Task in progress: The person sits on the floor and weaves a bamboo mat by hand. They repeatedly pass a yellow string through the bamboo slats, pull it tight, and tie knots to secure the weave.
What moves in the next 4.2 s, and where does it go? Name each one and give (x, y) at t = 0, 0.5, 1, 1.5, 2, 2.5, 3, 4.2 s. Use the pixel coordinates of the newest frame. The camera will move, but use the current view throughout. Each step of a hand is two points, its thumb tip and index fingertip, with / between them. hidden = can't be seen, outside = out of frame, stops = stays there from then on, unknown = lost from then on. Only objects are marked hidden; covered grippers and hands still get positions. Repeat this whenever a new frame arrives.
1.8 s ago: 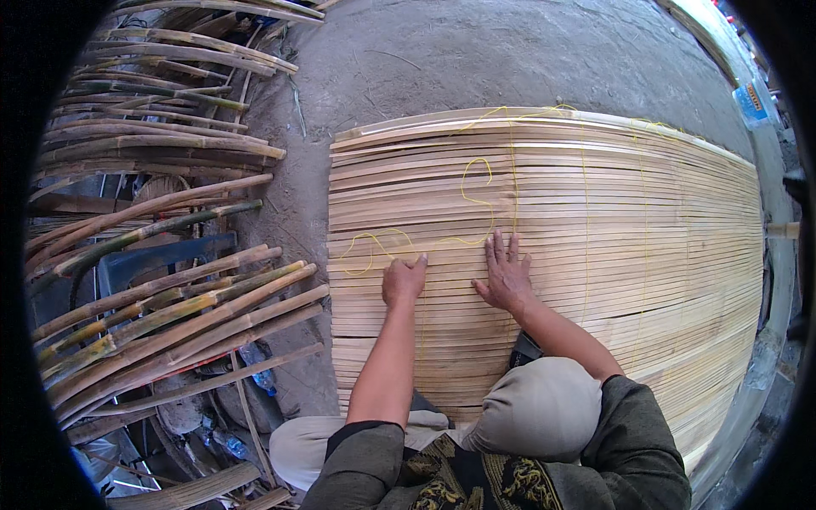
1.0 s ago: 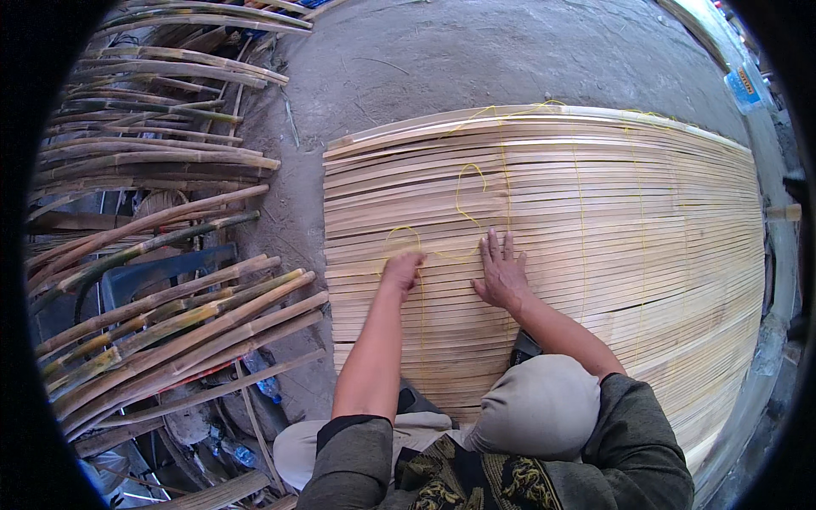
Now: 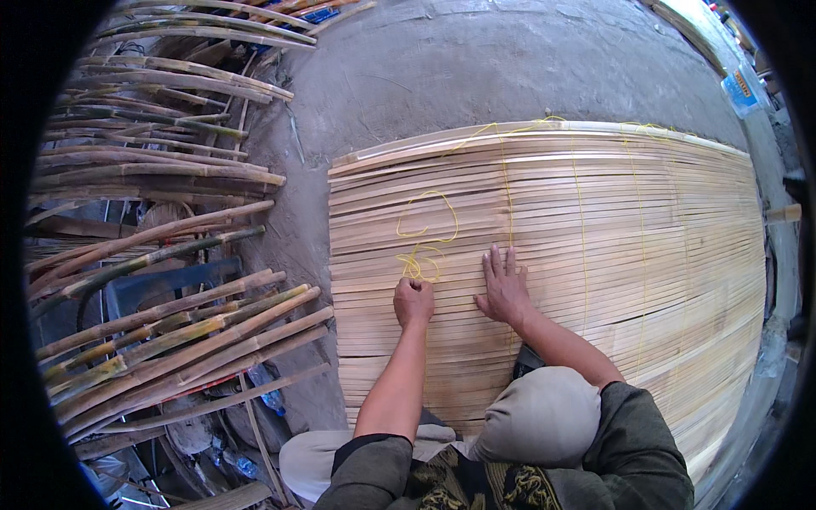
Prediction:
yellow string: (421, 252) (421, 259) (422, 258) (401, 248) (398, 252) (381, 245) (373, 237) (394, 230)
left hand: (427, 283)/(418, 290) (415, 273)/(416, 276) (417, 268)/(400, 281) (292, 186)/(306, 176) (429, 295)/(421, 303) (413, 274)/(415, 280) (345, 233)/(333, 231) (421, 289)/(420, 288)

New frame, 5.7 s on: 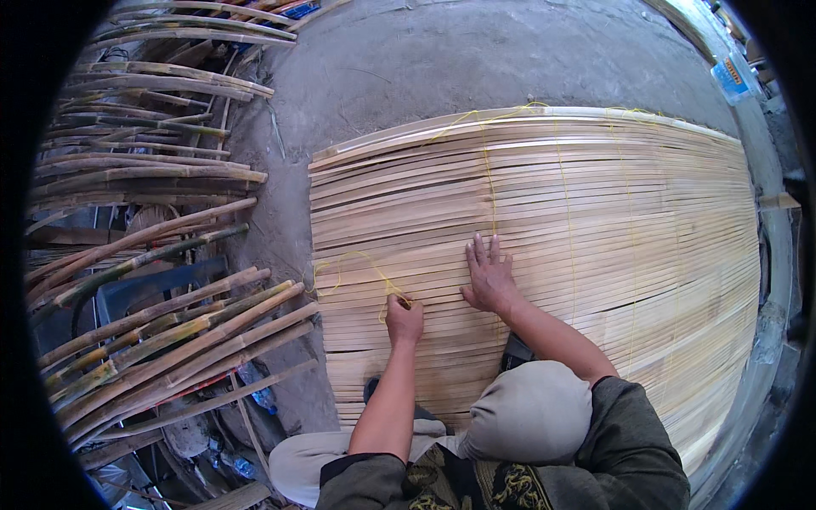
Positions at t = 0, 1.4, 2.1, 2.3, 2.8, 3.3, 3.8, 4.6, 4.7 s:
yellow string: (376, 272) (369, 277) (290, 259) (341, 261) (359, 274) (375, 280) (387, 287) (334, 288) (344, 284)
left hand: (415, 299)/(406, 296) (412, 306)/(410, 311) (264, 192)/(255, 160) (339, 229)/(314, 180) (336, 314)/(311, 288) (407, 320)/(399, 327) (396, 304)/(398, 305) (334, 345)/(316, 327) (375, 319)/(363, 321)
right hand: (464, 289)/(472, 246) (469, 290)/(474, 246) (507, 277)/(506, 240) (494, 268)/(494, 239) (555, 471)/(500, 462) (480, 257)/(474, 238) (484, 305)/(482, 269) (475, 315)/(474, 266) (475, 315)/(474, 267)

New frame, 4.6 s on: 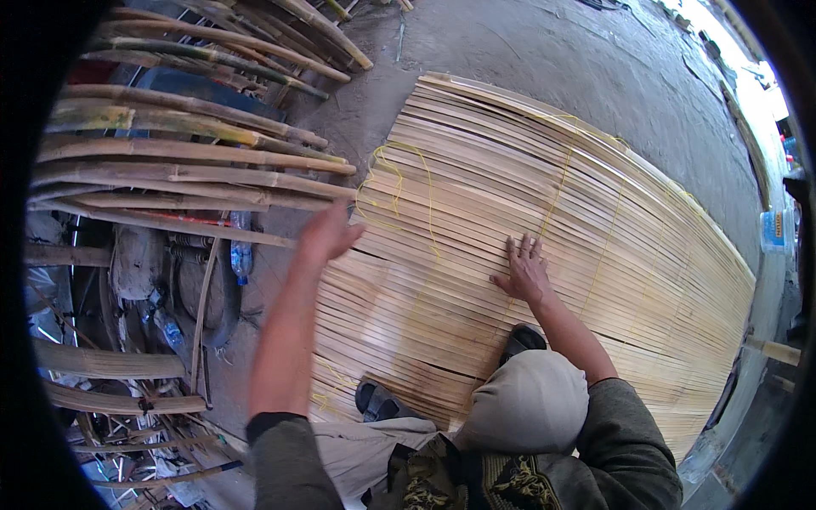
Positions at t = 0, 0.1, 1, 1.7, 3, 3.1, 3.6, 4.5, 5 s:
yellow string: (393, 182) (399, 187) (400, 177) (394, 196) (401, 206) (400, 207) (398, 161) (425, 202) (428, 200)
left hand: (362, 234)/(350, 211) (412, 231)/(394, 231) (377, 59)/(379, 66) (439, 259)/(430, 259) (439, 256)/(431, 254) (438, 257)/(430, 254) (339, 49)/(351, 35) (435, 267)/(426, 267) (436, 272)/(426, 265)

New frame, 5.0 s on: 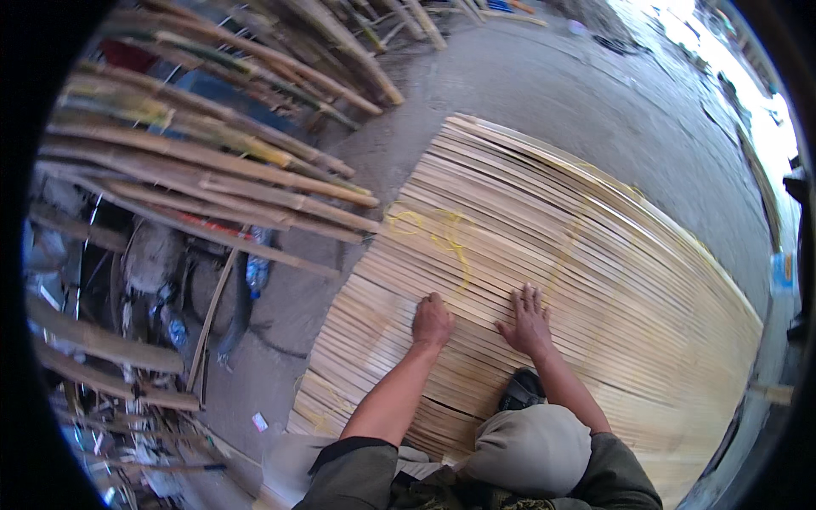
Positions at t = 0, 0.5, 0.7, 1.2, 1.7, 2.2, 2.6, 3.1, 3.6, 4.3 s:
yellow string: (445, 240) (451, 239) (450, 239) (440, 260) (443, 250) (440, 249) (439, 244) (428, 245) (366, 225) (445, 263)
left hand: (445, 311)/(437, 302) (449, 305)/(442, 300) (454, 310)/(449, 303) (427, 188)/(428, 194) (393, 233)/(383, 235) (442, 310)/(437, 312) (441, 315)/(433, 311) (410, 240)/(406, 247) (207, 84)/(223, 81) (431, 282)/(434, 273)

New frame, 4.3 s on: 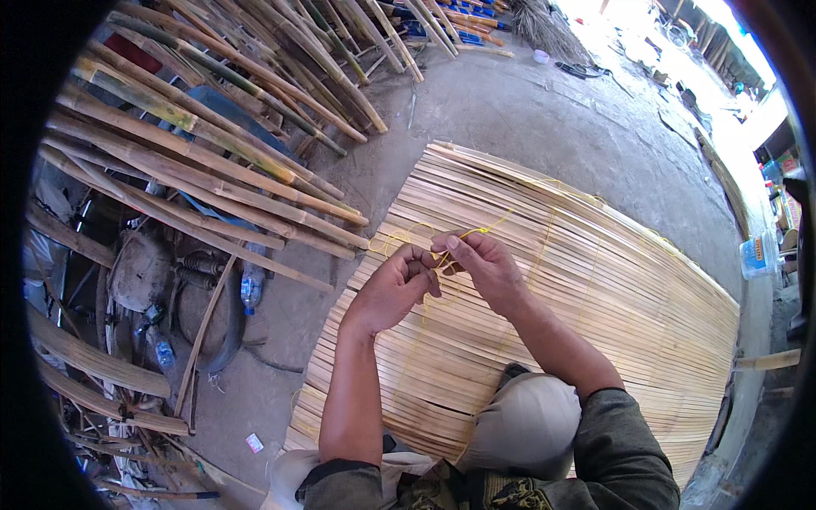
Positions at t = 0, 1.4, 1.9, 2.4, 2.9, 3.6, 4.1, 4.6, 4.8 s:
yellow string: (444, 258) (424, 234) (436, 242) (438, 240) (432, 236) (426, 251) stops
left hand: (432, 275)/(434, 267) (416, 239)/(417, 228) (425, 236)/(433, 230) (427, 237)/(435, 233) (417, 229)/(424, 227) (408, 231)/(417, 230) (417, 247)/(415, 231) (425, 257)/(429, 246) (422, 259)/(427, 248)
right hand: (457, 236)/(435, 247) (442, 242)/(447, 237) (448, 250)/(446, 237) (445, 249)/(447, 230) (452, 243)/(447, 233) (448, 246)/(445, 235) (449, 253)/(451, 243) stops

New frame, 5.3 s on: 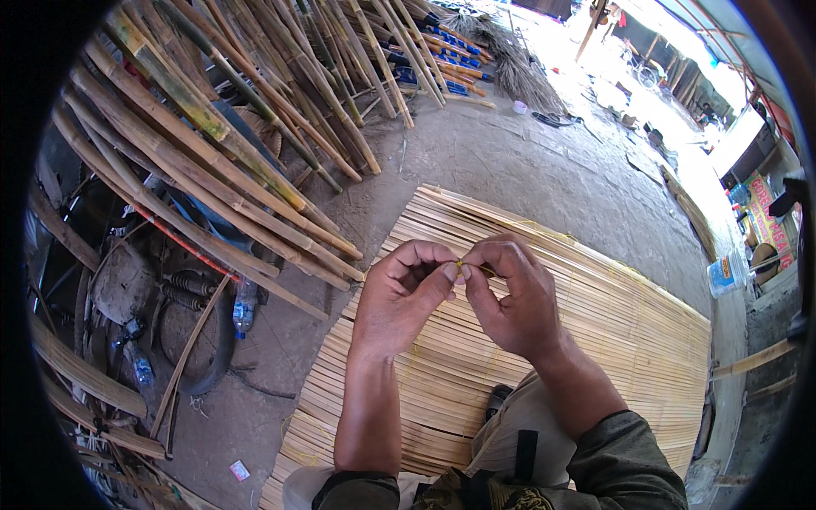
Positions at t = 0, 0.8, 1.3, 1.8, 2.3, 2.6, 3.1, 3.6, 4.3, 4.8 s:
yellow string: (459, 264) (458, 265) (456, 265) (470, 266) (474, 253) (471, 259) (470, 264) (366, 315) (378, 323) (366, 323)
left hand: (453, 270)/(454, 259) (453, 273)/(451, 262) (448, 273)/(446, 261) (460, 273)/(458, 265) (462, 261)/(465, 262) (466, 273)/(463, 264) (458, 285)/(459, 275) (460, 269)/(460, 264) (462, 250)/(464, 248) (468, 249)/(466, 253)
right hand: (469, 271)/(474, 262) (468, 274)/(473, 260) (467, 275)/(472, 260) (481, 270)/(482, 263) (485, 257)/(484, 254) (487, 260)/(483, 256) (481, 273)/(480, 263) (486, 257)/(486, 249) (501, 232)/(498, 228) (501, 225)/(501, 225)

